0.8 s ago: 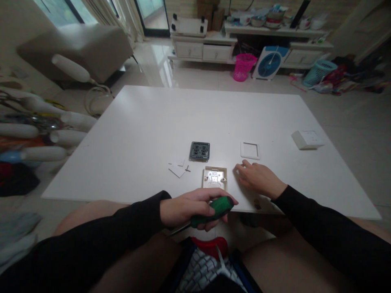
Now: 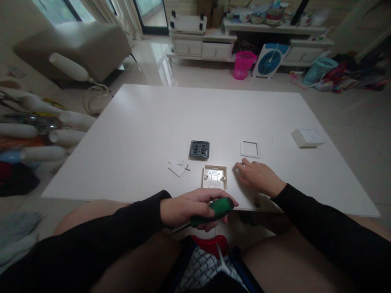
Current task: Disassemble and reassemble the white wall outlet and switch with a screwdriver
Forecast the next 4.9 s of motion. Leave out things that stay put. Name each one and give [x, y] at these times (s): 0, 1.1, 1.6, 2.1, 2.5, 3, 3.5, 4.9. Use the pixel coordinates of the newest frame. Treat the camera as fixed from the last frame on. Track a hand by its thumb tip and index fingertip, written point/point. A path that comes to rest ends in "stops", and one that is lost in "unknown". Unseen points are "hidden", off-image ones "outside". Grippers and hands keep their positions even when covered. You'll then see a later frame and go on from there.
green-handled screwdriver: [206, 215] [206, 214] [206, 215] [206, 215] [206, 216] [205, 216] [205, 215] [221, 189]
left hand: [218, 219]/[237, 206] [219, 214]/[237, 204] [217, 220]/[237, 206] [220, 218]/[238, 207] [219, 219]/[238, 208] [219, 219]/[237, 207] [218, 218]/[237, 206] [223, 197]/[207, 177]
right hand: [241, 173]/[239, 170] [241, 173]/[240, 170] [241, 174]/[239, 170] [242, 173]/[240, 170] [242, 174]/[240, 170] [242, 174]/[239, 170] [242, 173]/[240, 170] [225, 198]/[221, 195]

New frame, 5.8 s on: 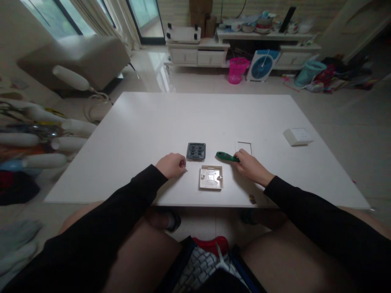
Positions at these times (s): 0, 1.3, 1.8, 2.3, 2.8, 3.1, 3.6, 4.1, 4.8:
dark grey switch module: [196, 151] [196, 151] [196, 151] [196, 151] [196, 151] [197, 151] [197, 151] [190, 146] [197, 150]
left hand: [184, 169]/[184, 168] [184, 170]/[186, 168] [184, 168]/[187, 166] [185, 164]/[187, 163] [189, 160]/[187, 153] [189, 154]/[186, 150] [191, 155]/[187, 150] [184, 148]/[179, 142] [189, 151]/[184, 145]

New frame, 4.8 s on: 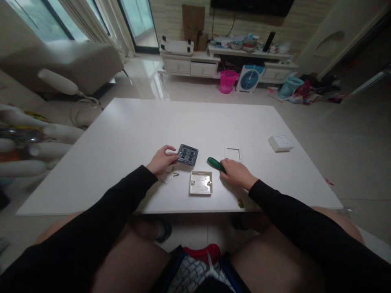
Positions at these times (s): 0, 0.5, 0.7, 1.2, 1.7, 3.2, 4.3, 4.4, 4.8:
dark grey switch module: [188, 155] [179, 151] [179, 151] [179, 151] [179, 151] [179, 151] [180, 152] [180, 152] [193, 154]
white switch rocker plates: [167, 176] [167, 176] [167, 176] [168, 176] [190, 172] [202, 184] stops
pair of metal screws: [176, 174] [176, 174] [176, 174] [176, 174] hidden [178, 175] [196, 175] stops
left hand: [179, 157]/[175, 151] [174, 155]/[168, 149] [170, 168]/[166, 156] [166, 184]/[164, 174] [188, 175]/[186, 174] [176, 177]/[176, 178] [179, 162]/[179, 146] [179, 159]/[179, 147] [186, 157]/[192, 155]

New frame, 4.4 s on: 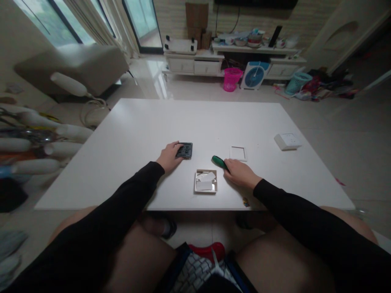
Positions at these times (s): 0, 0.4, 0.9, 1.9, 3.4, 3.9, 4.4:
dark grey switch module: [185, 151] [198, 153] [207, 172] [204, 173] [205, 169] stops
white square switch frame: [238, 153] [238, 153] [238, 153] [238, 153] [223, 165] [214, 168] [206, 173]
left hand: [183, 158]/[183, 146] [190, 155]/[196, 153] [197, 177]/[208, 177] [197, 185]/[204, 161] [204, 189]/[205, 173] unknown
right hand: [225, 170]/[225, 168] [226, 170]/[225, 168] [225, 170]/[225, 167] [224, 169]/[226, 167] [221, 163]/[224, 154] [213, 171]/[218, 158] [219, 167]/[220, 158]

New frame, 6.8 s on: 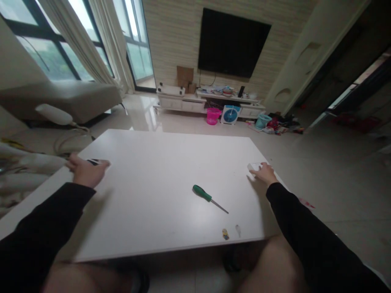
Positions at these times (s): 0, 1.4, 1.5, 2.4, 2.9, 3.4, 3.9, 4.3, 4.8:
green-handled screwdriver: [207, 197] [207, 197] [207, 197] [207, 197] [207, 197] [203, 192] [209, 178] [208, 183] [206, 186]
white wall outlet: [255, 169] [184, 211] [184, 212] [187, 212] [187, 210] stops
white outlet cover frame: [257, 167] [183, 210] [183, 210] [184, 202] [165, 190] [165, 195] stops
right hand: [250, 170]/[259, 164] [188, 227]/[183, 197] [191, 224]/[184, 199] [192, 201]/[190, 204] [196, 203]/[193, 199] [203, 195]/[205, 192] [205, 179]/[208, 176] [204, 186]/[211, 180] [201, 189]/[207, 182]

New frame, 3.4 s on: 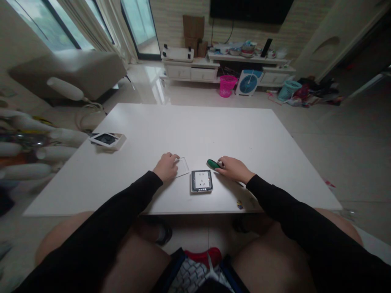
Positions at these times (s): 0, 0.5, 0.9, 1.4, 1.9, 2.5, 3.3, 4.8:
green-handled screwdriver: [217, 166] [224, 151] [225, 156] [222, 159] [220, 161] stops
left hand: [176, 167]/[180, 160] [201, 191]/[202, 172] [201, 191]/[202, 175] [201, 192]/[203, 177] stops
right hand: [217, 169]/[219, 166] [220, 152]/[223, 149] [221, 158]/[227, 153] [217, 161]/[224, 155] [217, 165]/[222, 148] [216, 163]/[214, 149] [223, 163]/[223, 148] [221, 165]/[221, 145]

